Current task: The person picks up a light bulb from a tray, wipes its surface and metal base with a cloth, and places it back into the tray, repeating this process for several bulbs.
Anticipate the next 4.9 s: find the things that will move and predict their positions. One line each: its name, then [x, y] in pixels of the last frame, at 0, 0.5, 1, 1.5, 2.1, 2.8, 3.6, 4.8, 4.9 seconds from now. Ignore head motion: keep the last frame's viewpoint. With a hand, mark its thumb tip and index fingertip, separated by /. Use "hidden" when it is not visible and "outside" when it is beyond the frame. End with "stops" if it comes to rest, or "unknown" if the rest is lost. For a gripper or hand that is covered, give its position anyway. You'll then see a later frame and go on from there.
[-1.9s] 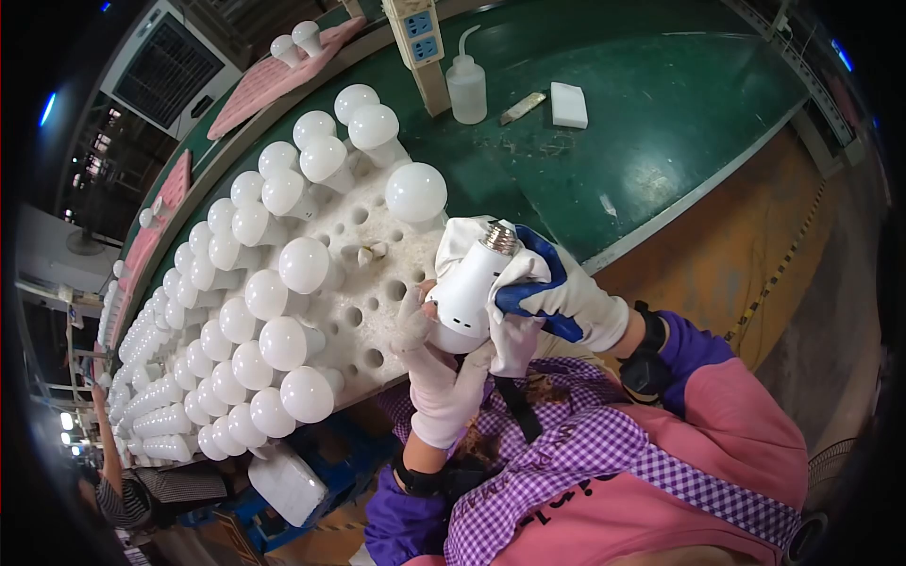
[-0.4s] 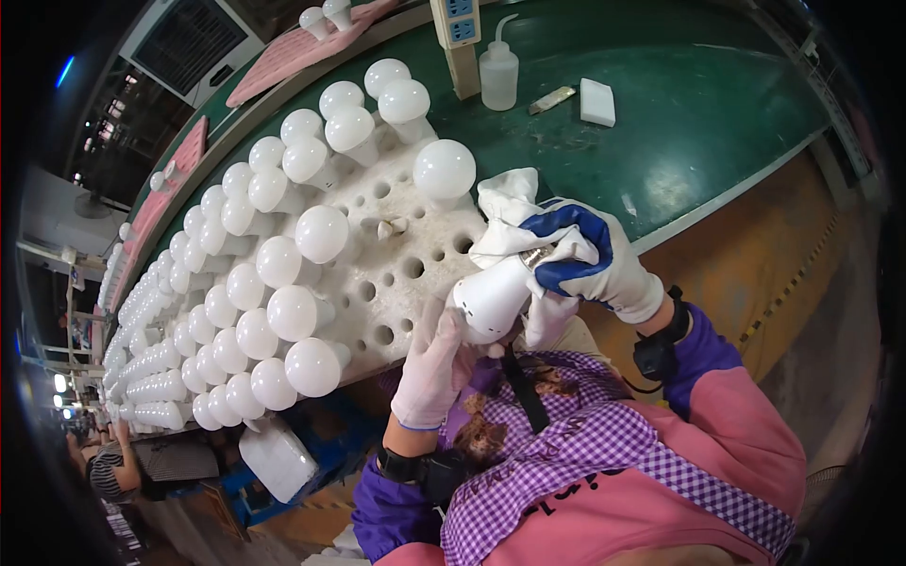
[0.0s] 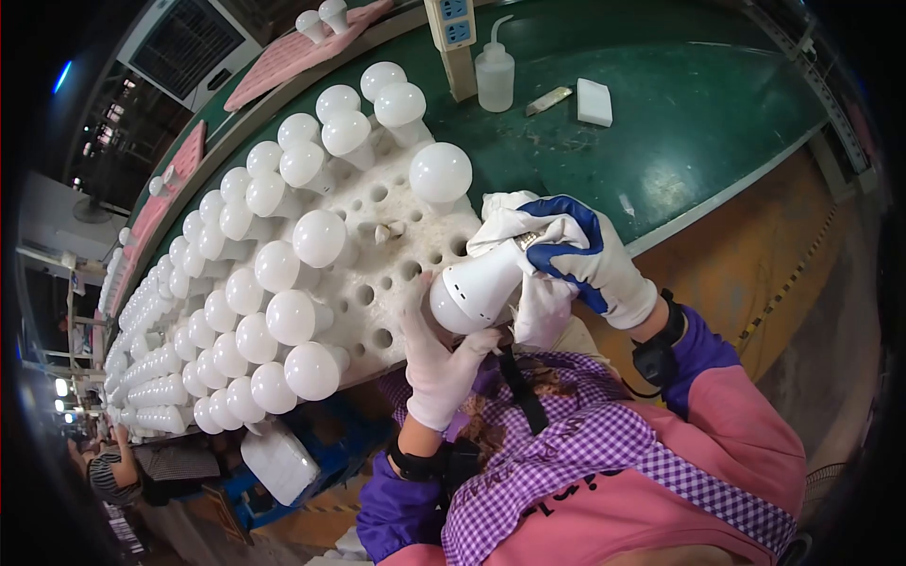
white LED bulb: [478, 289] [486, 283] [479, 273] [466, 275] [463, 276] [451, 276] [342, 77] [294, 108] [294, 108]
white cloth: [535, 276] [517, 250] [516, 283] [510, 285] [528, 184] [518, 163] stops
white LED bulb: [324, 239] [324, 239] [324, 239] [324, 239] [324, 239] [324, 239] [315, 241] [387, 307] [387, 305]
left hand: [490, 323]/[430, 274] [426, 292]/[480, 282] [476, 311]/[451, 270] [467, 309]/[437, 272] [411, 299]/[453, 280] [468, 324]/[400, 268] [321, 272]/[324, 203] [383, 348]/[381, 284] [406, 354]/[369, 285]
right hand: [534, 258]/[521, 211] [509, 290]/[507, 201] [509, 265]/[499, 213] [494, 258]/[483, 211] [527, 178]/[544, 124] [493, 212]/[470, 217] [351, 96]/[344, 76] [450, 310]/[400, 252] [434, 310]/[398, 251]

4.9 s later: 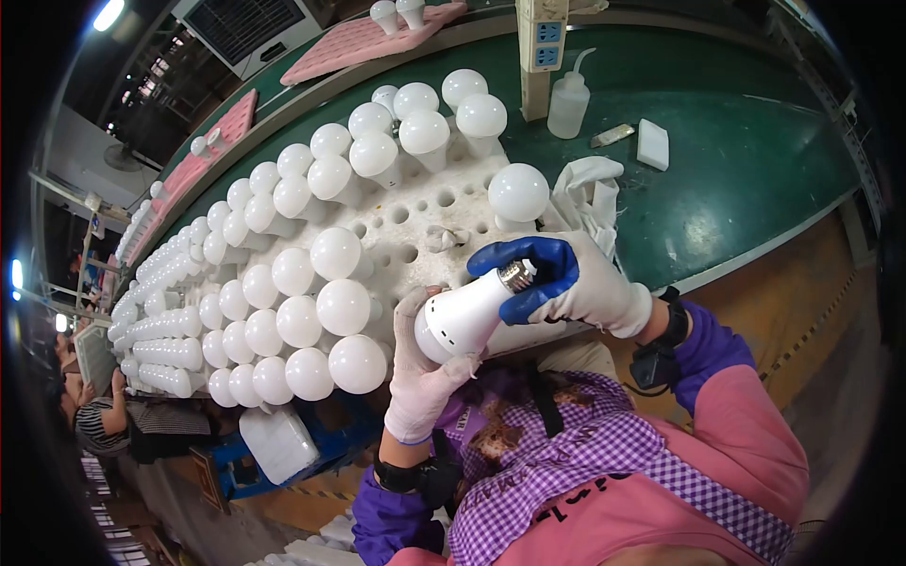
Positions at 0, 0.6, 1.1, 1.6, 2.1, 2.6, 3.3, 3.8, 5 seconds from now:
white LED bulb: [469, 313] [475, 316] [481, 300] [490, 294] [449, 44] [422, 81] [422, 81] [422, 81] hidden
white LED bulb: [518, 195] [518, 195] [518, 195] [518, 195] [521, 194] [478, 231] [491, 293] [497, 282] [497, 294]
left hand: [473, 360]/[435, 288] [456, 356]/[463, 292] [497, 345]/[439, 278] [505, 333]/[439, 282] [538, 231]/[493, 165] [503, 259]/[415, 209] [433, 300]/[478, 279] [509, 328]/[467, 266] [427, 290]/[460, 264]
right hand: [506, 323]/[480, 263] [519, 330]/[489, 268] [515, 314]/[490, 254] [517, 298]/[497, 247] [468, 46]/[466, 24] [540, 219]/[513, 210] [536, 325]/[505, 250] [520, 300]/[505, 227] [534, 303]/[515, 250]

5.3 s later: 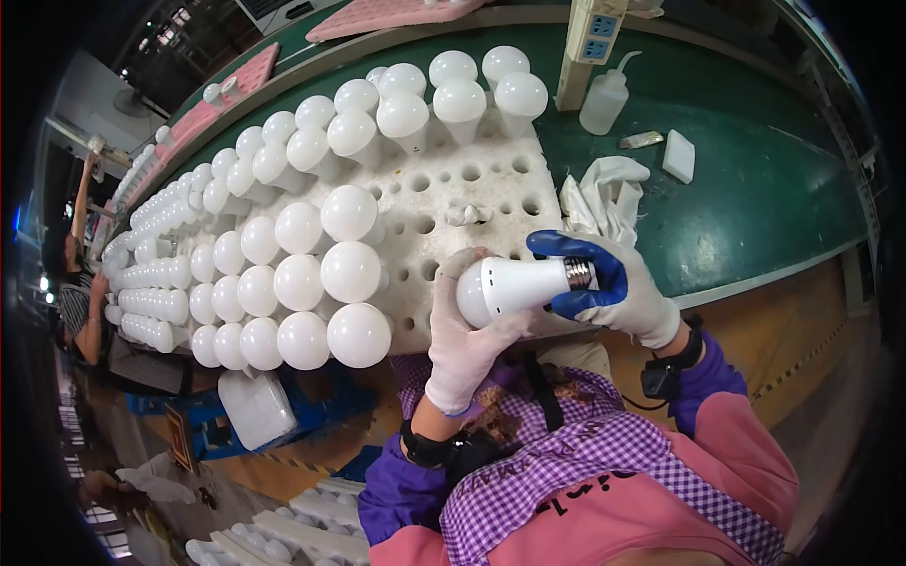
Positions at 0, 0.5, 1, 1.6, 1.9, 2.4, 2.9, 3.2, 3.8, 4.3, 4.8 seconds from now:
white LED bulb: [515, 287] [503, 298] [491, 297] [477, 296] [477, 296] [478, 297] [480, 298] [474, 296] [461, 304] [477, 299] [470, 293]
small white swab with yellow band: [469, 214] [469, 214] [469, 214] [477, 187] [471, 208] [488, 188] [505, 177] [478, 247] [494, 279] [474, 234] [487, 158]
left hand: [506, 296]/[478, 248] [454, 273]/[475, 257] [501, 326]/[453, 268] [490, 322]/[436, 272] [492, 324]/[438, 274] [492, 325]/[439, 276] [491, 326]/[438, 276] [491, 324]/[435, 275] [491, 326]/[435, 278] [488, 328]/[436, 277] [490, 333]/[416, 271]
right hand: [555, 312]/[546, 245] [533, 326]/[529, 262] [538, 296]/[522, 258] [484, 213]/[470, 179] [524, 176]/[498, 152] [513, 200]/[484, 182] [525, 190]/[504, 160] [505, 276]/[475, 234] [499, 322]/[478, 290] [485, 266]/[463, 234] [529, 250]/[511, 191]

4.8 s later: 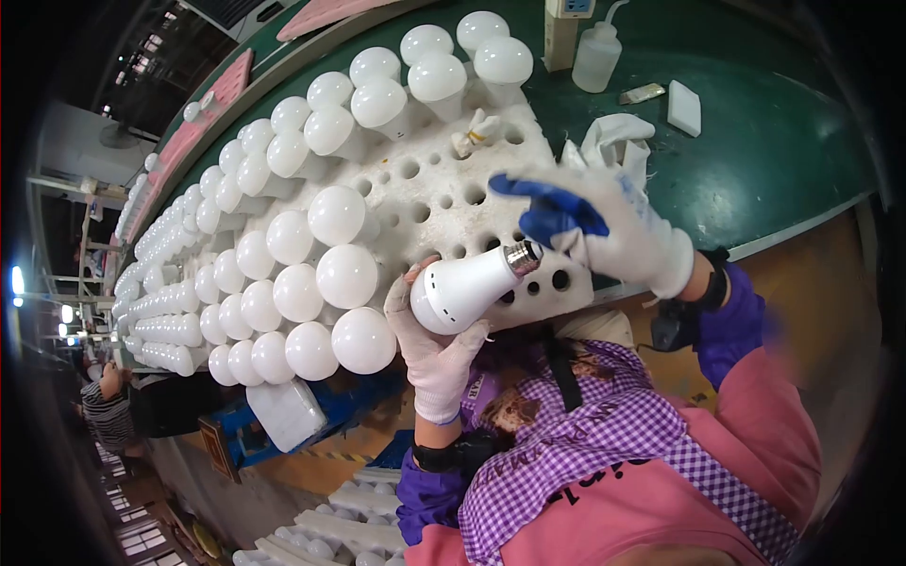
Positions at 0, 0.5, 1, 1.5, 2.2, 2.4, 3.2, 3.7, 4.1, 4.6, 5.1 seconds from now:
white LED bulb: [469, 287] [490, 285] outside [278, 83] stops
white LED bulb: [364, 341] [364, 341] [372, 340] [416, 318] [449, 312] [448, 307] [447, 300] [450, 302] [449, 298] [444, 296] outside
left hand: [496, 327]/[411, 268] [435, 317]/[440, 256] [383, 365]/[349, 306] [445, 357]/[354, 302] [445, 360]/[421, 283] [481, 343]/[397, 284] [477, 337]/[402, 281] [468, 346]/[415, 277] [481, 334]/[400, 281] [480, 322]/[395, 280] [379, 290]/[331, 239]
right hand: [525, 238]/[498, 174] [547, 292]/[507, 234] [459, 9]/outside [465, 318]/[431, 269] [493, 326]/[454, 263] [490, 311]/[458, 254] [491, 314]/[453, 251] [492, 318]/[454, 256] [485, 296]/[456, 248] [465, 266]/[452, 249] outside

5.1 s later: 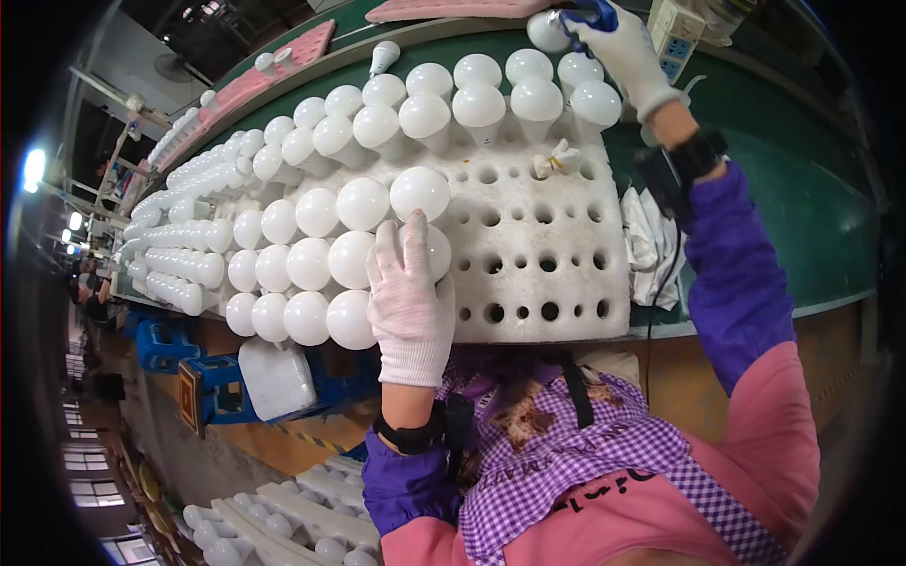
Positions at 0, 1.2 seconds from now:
white LED bulb: [551, 30] [433, 53]
white LED bulb: [423, 255] [481, 298]
left hand: [440, 276]/[415, 214] [458, 317]/[430, 274]
right hand: [565, 19]/outside [523, 306]/[500, 260]

